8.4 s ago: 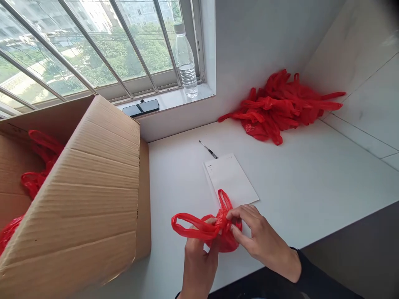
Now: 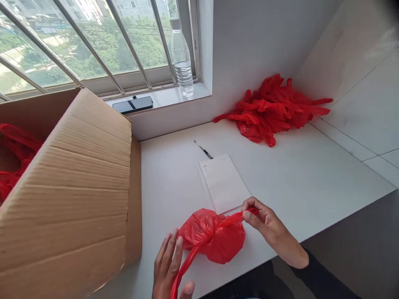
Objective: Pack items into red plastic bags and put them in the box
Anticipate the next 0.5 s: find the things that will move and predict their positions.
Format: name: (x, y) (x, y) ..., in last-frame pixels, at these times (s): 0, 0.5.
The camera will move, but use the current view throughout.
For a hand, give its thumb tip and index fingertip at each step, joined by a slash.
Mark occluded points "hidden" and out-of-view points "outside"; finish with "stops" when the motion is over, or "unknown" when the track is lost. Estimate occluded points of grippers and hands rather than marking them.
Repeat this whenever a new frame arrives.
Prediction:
right hand: (244, 211)/(245, 220) (226, 238)/(214, 220)

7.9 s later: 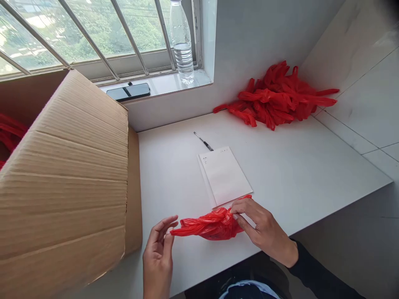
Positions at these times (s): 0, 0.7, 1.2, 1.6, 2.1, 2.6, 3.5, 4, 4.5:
red plastic bag: (216, 224) (212, 227) (213, 227) (215, 230) (211, 229) (217, 231) (217, 243) stops
left hand: (176, 227)/(176, 220) (200, 224)/(206, 224) (192, 225)/(195, 217) (201, 226)/(206, 219) (184, 224)/(186, 222) (182, 236)/(184, 226) (167, 257)/(180, 240) unknown
right hand: (238, 215)/(231, 216) (241, 213)/(236, 211) (242, 215)/(238, 214) (237, 216)/(243, 223) (240, 210)/(236, 213) (252, 203)/(259, 220) (279, 223)/(265, 206) outside (243, 235)/(234, 235)

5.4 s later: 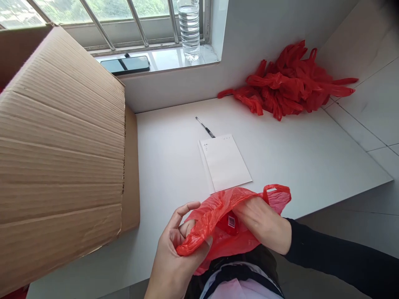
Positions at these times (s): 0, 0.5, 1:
red plastic bag: (219, 226) (216, 224) (208, 227)
left hand: (216, 229)/(202, 209) (196, 211)/(188, 221) (183, 218)/(181, 220)

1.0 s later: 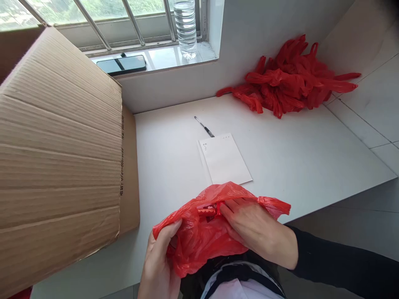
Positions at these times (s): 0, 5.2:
red plastic bag: (207, 228) (225, 226)
right hand: (236, 221)/(227, 218) (249, 231)/(253, 230)

